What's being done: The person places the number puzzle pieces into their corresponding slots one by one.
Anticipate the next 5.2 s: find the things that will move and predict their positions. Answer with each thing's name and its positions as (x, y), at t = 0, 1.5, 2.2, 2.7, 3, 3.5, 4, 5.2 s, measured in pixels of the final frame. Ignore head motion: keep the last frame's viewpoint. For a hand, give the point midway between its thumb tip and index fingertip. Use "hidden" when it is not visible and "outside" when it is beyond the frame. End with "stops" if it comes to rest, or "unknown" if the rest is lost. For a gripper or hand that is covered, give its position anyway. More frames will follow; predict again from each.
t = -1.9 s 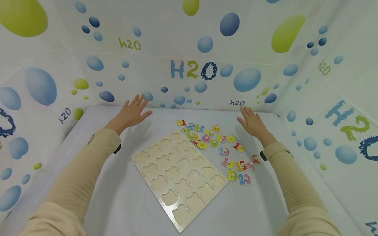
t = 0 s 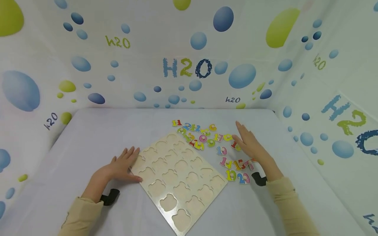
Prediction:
pink and yellow number 14 piece: (227, 163) (224, 161) (217, 152) (181, 147) (169, 155) (182, 179) (182, 184) (181, 185)
right hand: (230, 129) (220, 162) (209, 154) (178, 146) (164, 152) (175, 175) (176, 178) (175, 186)

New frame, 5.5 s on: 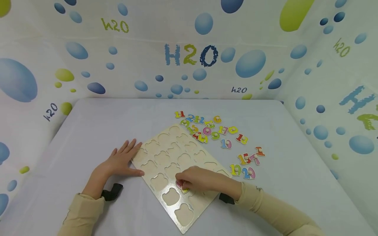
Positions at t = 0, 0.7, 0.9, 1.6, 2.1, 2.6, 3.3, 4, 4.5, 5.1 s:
yellow and green number 19 piece: (236, 170) (236, 170) (236, 170) (235, 170) (221, 166) (182, 182) (167, 197) (168, 198) (170, 195) (173, 198)
right hand: (177, 187) (199, 165) (218, 160) (231, 170) (218, 166) (179, 182) (164, 197) (164, 198) (168, 196) (239, 155)

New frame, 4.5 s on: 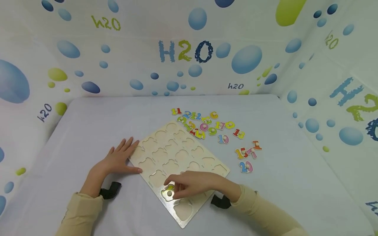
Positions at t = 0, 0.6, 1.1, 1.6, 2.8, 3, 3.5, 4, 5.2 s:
yellow and red number 15 piece: (242, 153) (242, 153) (240, 154) (222, 151) (197, 198) stops
blue and pink number 20 piece: (246, 167) (246, 167) (246, 167) (246, 167) (246, 167) (246, 167) (246, 167) (248, 169) (198, 187)
right hand: (167, 192) (236, 150) (236, 154) (219, 154) (194, 198) (194, 199) (214, 179) (244, 169) (195, 189)

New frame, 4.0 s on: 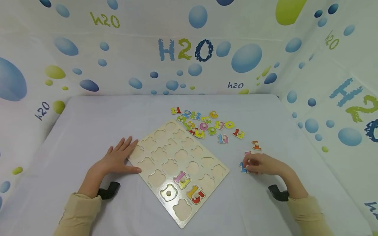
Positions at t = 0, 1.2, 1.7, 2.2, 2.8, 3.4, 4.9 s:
blue and pink number 20 piece: (245, 167) (193, 184) (179, 203) (179, 211) (181, 210) stops
pink number 7 piece: (249, 154) (249, 154) (249, 154) (249, 154) (249, 154) hidden (222, 144)
right hand: (241, 168) (190, 185) (176, 206) (175, 212) (175, 213) (234, 149) (216, 144)

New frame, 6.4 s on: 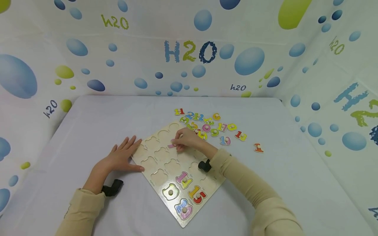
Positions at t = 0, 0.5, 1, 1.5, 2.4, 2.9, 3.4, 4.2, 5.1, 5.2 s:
blue and pink number 10 piece: (225, 141) (225, 141) (225, 141) (224, 139) (216, 152) (205, 178) (205, 182) stops
right hand: (169, 143) (173, 138) (216, 133) (220, 140) (213, 154) (202, 177) (202, 183) (202, 182) (235, 132) (235, 132)

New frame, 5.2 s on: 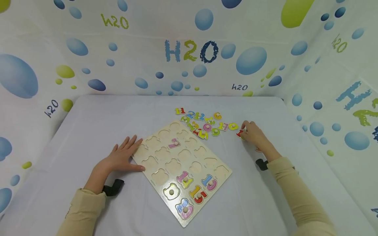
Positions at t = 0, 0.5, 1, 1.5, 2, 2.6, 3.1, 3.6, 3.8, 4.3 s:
red and yellow number 13 piece: (241, 134) (235, 138) (214, 138) (178, 161) (172, 165) (171, 165) (173, 165) (175, 164) (175, 166) (166, 170)
right hand: (237, 132) (230, 137) (209, 139) (177, 156) (170, 158) (164, 164) (166, 162) (176, 162) (174, 163) (161, 166)

